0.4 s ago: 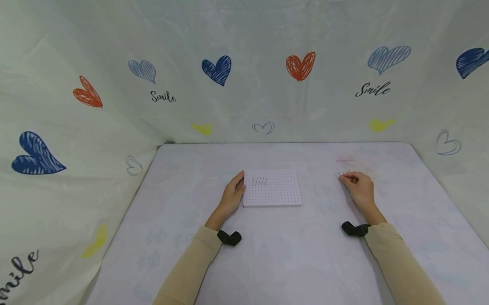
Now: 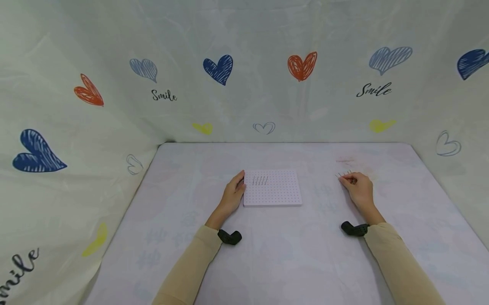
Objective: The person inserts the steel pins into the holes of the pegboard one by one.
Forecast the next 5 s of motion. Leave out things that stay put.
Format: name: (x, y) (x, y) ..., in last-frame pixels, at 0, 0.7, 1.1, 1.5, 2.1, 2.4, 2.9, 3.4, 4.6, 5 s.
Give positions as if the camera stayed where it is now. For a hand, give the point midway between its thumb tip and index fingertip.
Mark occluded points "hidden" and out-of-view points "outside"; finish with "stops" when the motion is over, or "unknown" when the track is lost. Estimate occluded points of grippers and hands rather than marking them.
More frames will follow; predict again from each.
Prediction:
thin steel pin: (338, 177) (339, 178) (338, 178) (337, 176) (336, 171) (334, 167) (331, 174) (325, 175) (298, 176) (290, 176)
right hand: (343, 179) (342, 180) (342, 180) (340, 176) (339, 172) (336, 171) (333, 170) (327, 171) (302, 172) (293, 172)

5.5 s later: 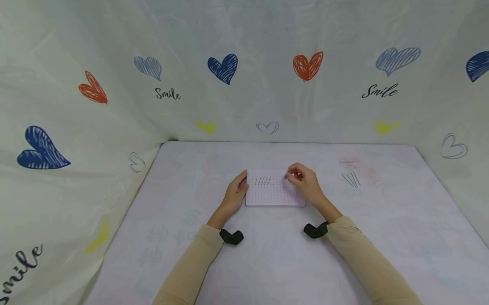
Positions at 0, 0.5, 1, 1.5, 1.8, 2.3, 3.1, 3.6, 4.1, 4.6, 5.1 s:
thin steel pin: (283, 178) (276, 180) (274, 181) stops
right hand: (286, 175) (278, 177) (275, 178) (273, 180) (272, 180) (271, 180) (282, 179) (297, 176) (315, 173) (331, 172) (344, 170)

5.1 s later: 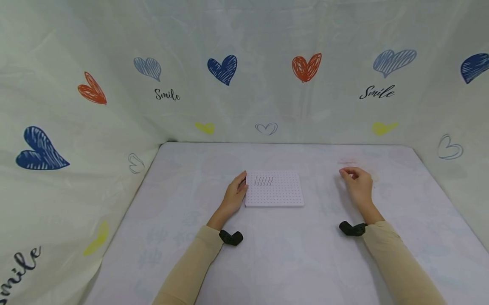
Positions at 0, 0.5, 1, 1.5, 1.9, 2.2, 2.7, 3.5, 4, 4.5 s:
right hand: (342, 171) (348, 173) (348, 176) (348, 178) (347, 179) (347, 180) (347, 180) (346, 177) (348, 175) (341, 175)

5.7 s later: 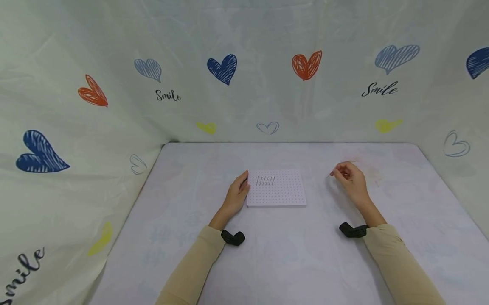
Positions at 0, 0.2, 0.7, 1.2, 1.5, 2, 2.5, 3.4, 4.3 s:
thin steel pin: (330, 175) (326, 174) (313, 173) (298, 175) (289, 177) (279, 180) stops
right hand: (335, 170) (331, 170) (317, 170) (302, 171) (292, 173) (281, 177) (278, 179) (284, 178) (323, 170)

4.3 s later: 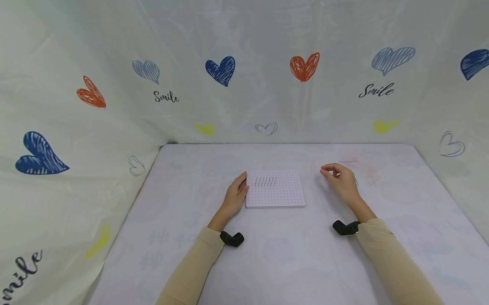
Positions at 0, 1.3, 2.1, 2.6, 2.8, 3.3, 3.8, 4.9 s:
right hand: (321, 170) (352, 176) (352, 179) (351, 180) (351, 180) (351, 180) (351, 180) (345, 170)

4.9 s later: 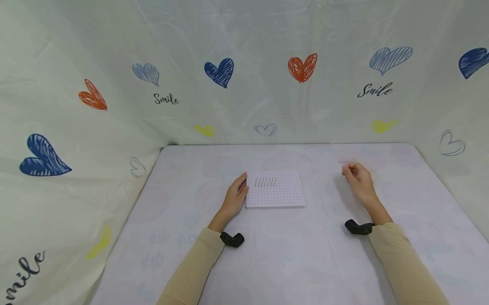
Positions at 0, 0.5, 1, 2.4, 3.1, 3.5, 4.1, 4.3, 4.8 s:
thin steel pin: (342, 174) (331, 177) (305, 179) (278, 182) stops
right hand: (345, 170) (332, 172) (308, 175) (277, 182) (291, 178) (308, 173) (333, 169) (340, 169) (354, 172)

